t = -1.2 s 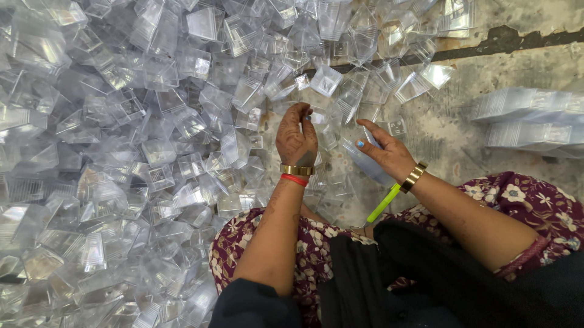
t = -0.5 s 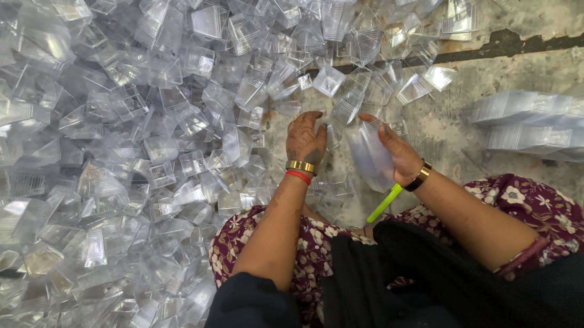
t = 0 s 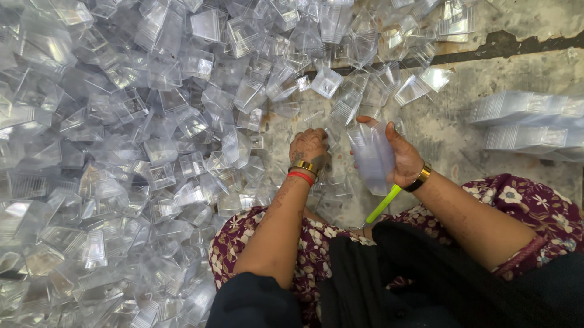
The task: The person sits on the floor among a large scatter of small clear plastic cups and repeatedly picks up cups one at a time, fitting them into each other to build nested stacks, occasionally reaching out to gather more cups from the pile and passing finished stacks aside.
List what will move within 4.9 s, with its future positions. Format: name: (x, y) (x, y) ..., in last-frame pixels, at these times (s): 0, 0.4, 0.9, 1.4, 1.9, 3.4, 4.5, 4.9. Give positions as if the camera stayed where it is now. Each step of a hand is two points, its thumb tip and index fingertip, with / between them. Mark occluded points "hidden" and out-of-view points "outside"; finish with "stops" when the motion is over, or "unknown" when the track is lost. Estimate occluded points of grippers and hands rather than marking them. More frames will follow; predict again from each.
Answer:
stack of nested clear plastic cups: (372, 158) (368, 164) (367, 169) (377, 151) (374, 146) (369, 128) (448, 162) (485, 147)
left hand: (325, 147)/(324, 136) (320, 130)/(323, 124) (351, 144)/(351, 135) (374, 188)/(368, 116) (376, 191)/(368, 117) (365, 164)/(347, 112) (344, 147)/(318, 105) (340, 146)/(312, 106)
right hand: (392, 123)/(358, 121) (373, 133)/(353, 130) (360, 143)/(352, 131) (395, 117)/(373, 112) (393, 119)/(366, 121) (395, 132)/(375, 108) (490, 158)/(454, 147) (530, 150)/(505, 134)

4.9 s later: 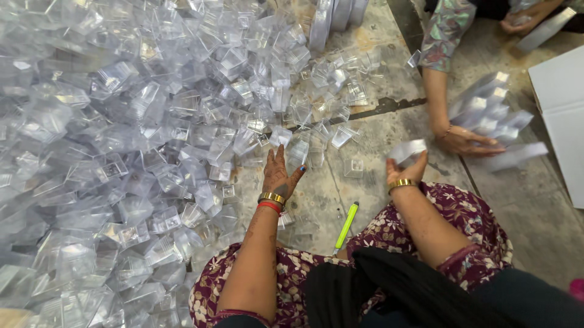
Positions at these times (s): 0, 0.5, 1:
stack of nested clear plastic cups: (407, 151) (422, 129) (422, 129)
small clear plastic cup: (342, 137) (342, 137) (314, 159)
left hand: (307, 167)/(279, 142) (305, 176)/(282, 151) (297, 192)/(287, 181)
right hand: (432, 145)/(417, 144) (427, 126)/(412, 136) (326, 182)/(323, 150)

